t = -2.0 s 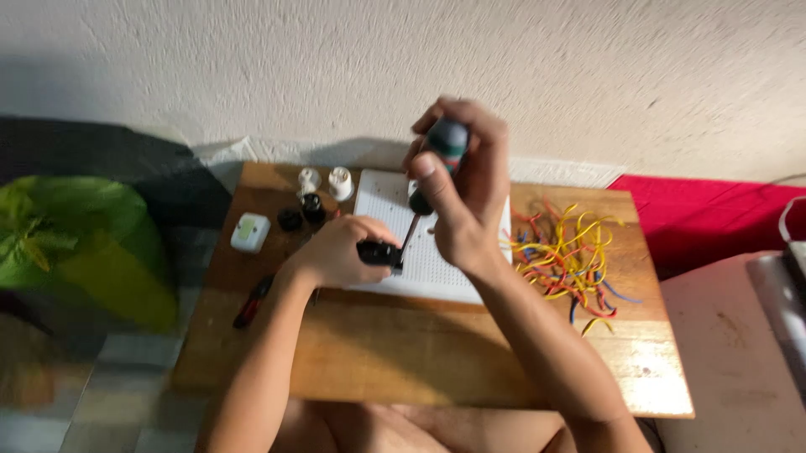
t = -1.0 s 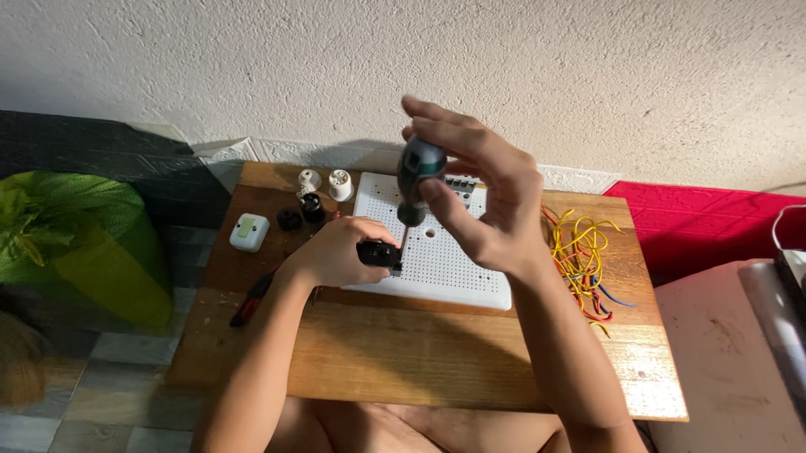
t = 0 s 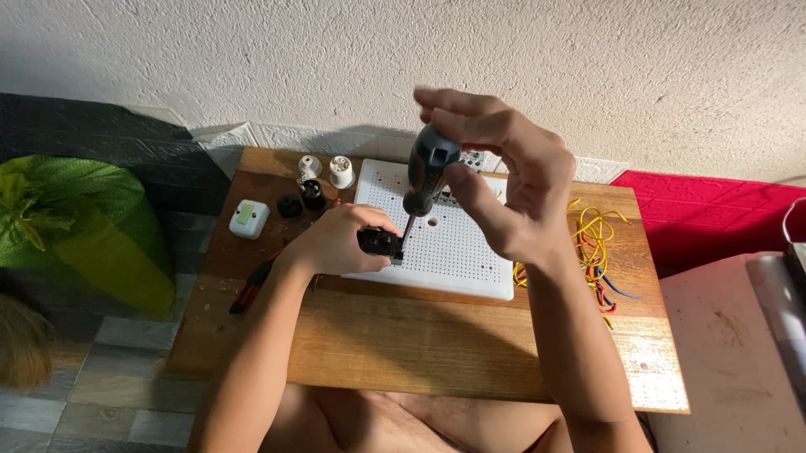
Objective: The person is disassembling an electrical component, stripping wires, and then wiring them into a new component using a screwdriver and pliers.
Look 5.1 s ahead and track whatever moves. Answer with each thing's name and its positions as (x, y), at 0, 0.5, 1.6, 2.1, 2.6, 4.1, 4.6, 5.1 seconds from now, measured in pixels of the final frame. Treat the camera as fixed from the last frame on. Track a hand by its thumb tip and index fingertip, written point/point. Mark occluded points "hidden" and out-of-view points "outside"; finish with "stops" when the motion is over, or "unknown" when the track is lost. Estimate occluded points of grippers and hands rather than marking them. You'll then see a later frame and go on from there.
right hand: (443, 179)/(437, 139) (398, 189)/(430, 117) (409, 197)/(439, 128) (418, 182)/(432, 135) (425, 188)/(433, 128) (408, 183)/(416, 120) (415, 197)/(415, 137) (392, 189)/(412, 115)

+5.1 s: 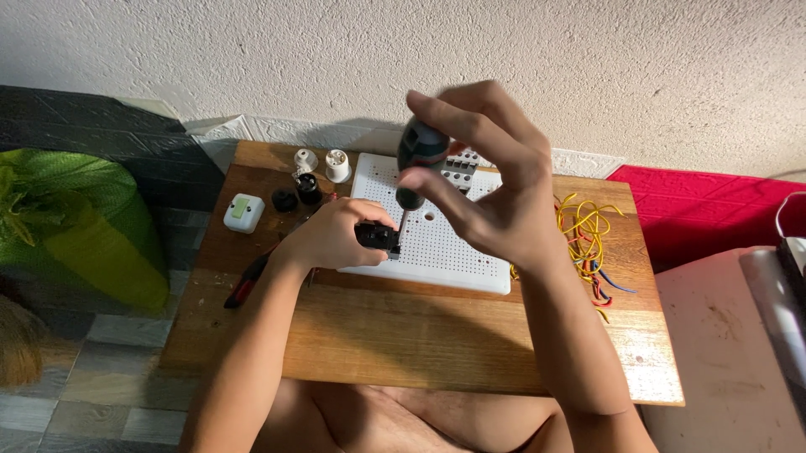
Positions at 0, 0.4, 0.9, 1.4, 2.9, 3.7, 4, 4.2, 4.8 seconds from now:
right hand: (390, 181)/(411, 106) (390, 168)/(422, 89) (397, 166)/(414, 91) (408, 164)/(413, 97) (398, 156)/(420, 89) (393, 167)/(422, 91) (413, 172)/(423, 97) (402, 167)/(423, 99) (401, 163)/(427, 105)

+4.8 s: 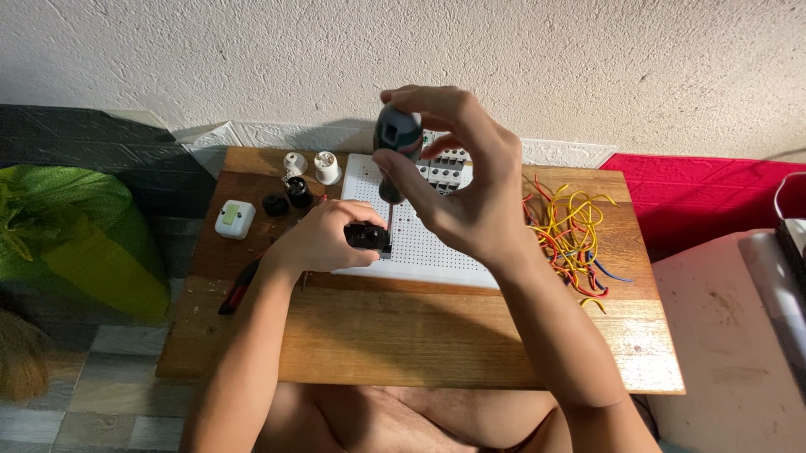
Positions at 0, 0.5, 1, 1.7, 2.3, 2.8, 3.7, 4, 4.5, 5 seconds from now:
right hand: (378, 162)/(397, 103) (383, 174)/(368, 114) (360, 181)/(397, 109) (372, 181)/(406, 116) (375, 163)/(395, 101) (381, 194)/(374, 134) (376, 150)/(396, 99) (401, 187)/(388, 148) (379, 164)/(370, 104) (381, 157)/(382, 99)

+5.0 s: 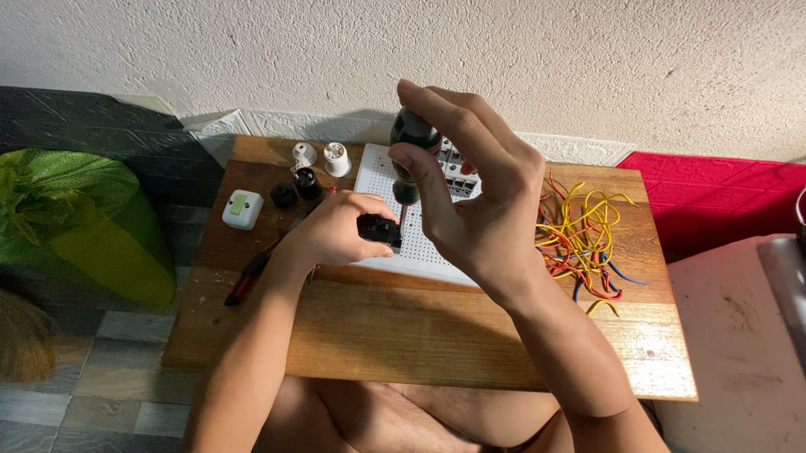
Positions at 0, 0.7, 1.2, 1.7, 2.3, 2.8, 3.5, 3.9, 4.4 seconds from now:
green-handled screwdriver: (405, 187) (406, 187) (405, 188) (387, 199) (509, 166) (482, 212) (474, 221) (486, 227) (486, 227)
white square switch box: (242, 209) (242, 209) (242, 209) (242, 209) (242, 209) (241, 198) (221, 152) (286, 164) (467, 152)
left hand: (383, 255)/(392, 230) (382, 257)/(391, 230) (381, 256)/(392, 232) (386, 258)/(392, 223) (267, 223)/(246, 168) (245, 215)/(242, 170) (262, 151)/(227, 116) (325, 150)/(291, 112) (476, 147)/(432, 116)
right hand: (400, 151)/(404, 90) (405, 146)/(410, 92) (397, 144)/(408, 93) (355, 191)/(359, 116) (517, 86)/(551, 8) (485, 159)/(514, 140) (481, 196)/(509, 162) (602, 278)/(573, 269) (679, 259)/(667, 241)

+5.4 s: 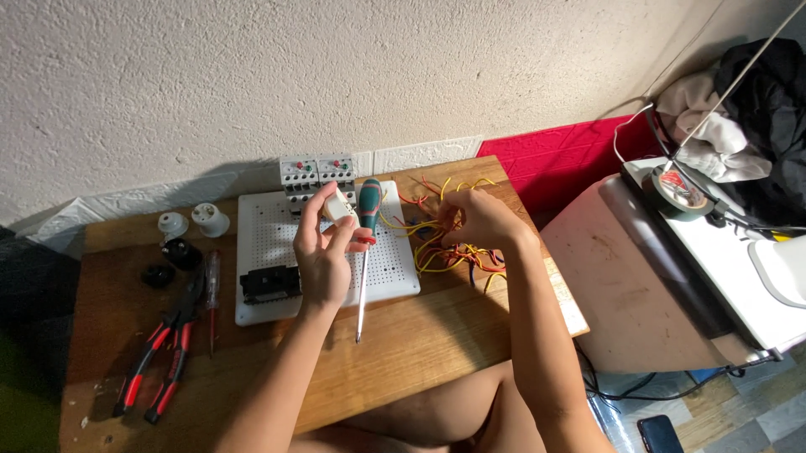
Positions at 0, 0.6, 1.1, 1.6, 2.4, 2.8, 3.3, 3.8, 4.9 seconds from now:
white square switch box: (338, 209) (336, 221) (341, 227) (347, 237) (346, 233) (346, 235) (332, 243) stops
short red wire: hidden hidden hidden hidden hidden hidden (400, 179) (372, 209) hidden
left hand: (340, 235)/(328, 201) (342, 230)/(328, 196) (340, 229)/(328, 196) (337, 236)/(339, 205) (334, 229)/(335, 199) (338, 229)/(337, 201) (321, 229)/(334, 208) (336, 233)/(344, 211) (344, 228)/(342, 215)
right hand: (436, 239)/(436, 228) (442, 236)/(442, 225) (432, 225)/(428, 217) (422, 224)/(423, 212) (468, 199)/(465, 198) (443, 275)/(439, 260) (398, 181)/(410, 171) (368, 202)/(380, 196) (424, 209)/(431, 202)

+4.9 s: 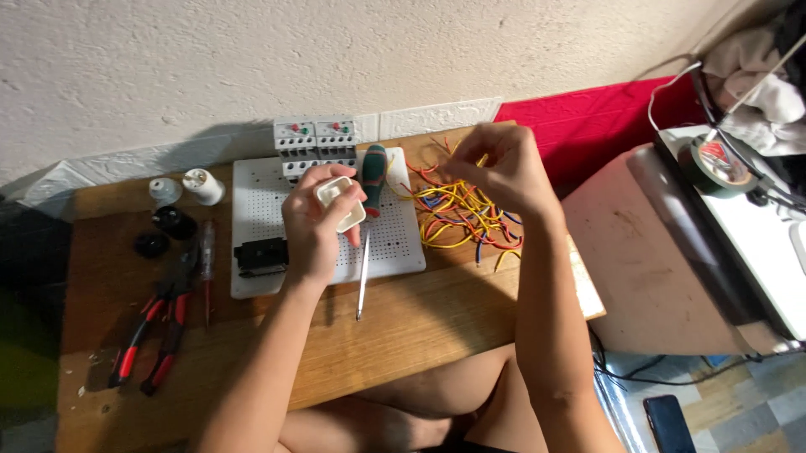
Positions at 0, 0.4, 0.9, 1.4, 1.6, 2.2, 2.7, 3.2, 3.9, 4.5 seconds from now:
short red wire: hidden hidden hidden hidden hidden hidden (422, 164) (392, 184) (393, 182) (382, 177)
left hand: (357, 186)/(355, 173) (353, 185)/(353, 170) (349, 184)/(347, 166) (350, 184)/(350, 167) (354, 185)/(353, 168) (355, 185)/(356, 167) (381, 204)/(369, 176) (361, 201)/(353, 183) (377, 210)/(354, 182) (378, 200)/(351, 178)
right hand: (444, 169)/(452, 161) (457, 210)/(464, 204) (477, 242)/(485, 228) (476, 231)/(478, 225) (476, 213)/(473, 201) (474, 229)/(473, 210) (411, 166)/(423, 140) (395, 154)/(402, 133) (396, 157)/(416, 137) (373, 174)/(387, 160)

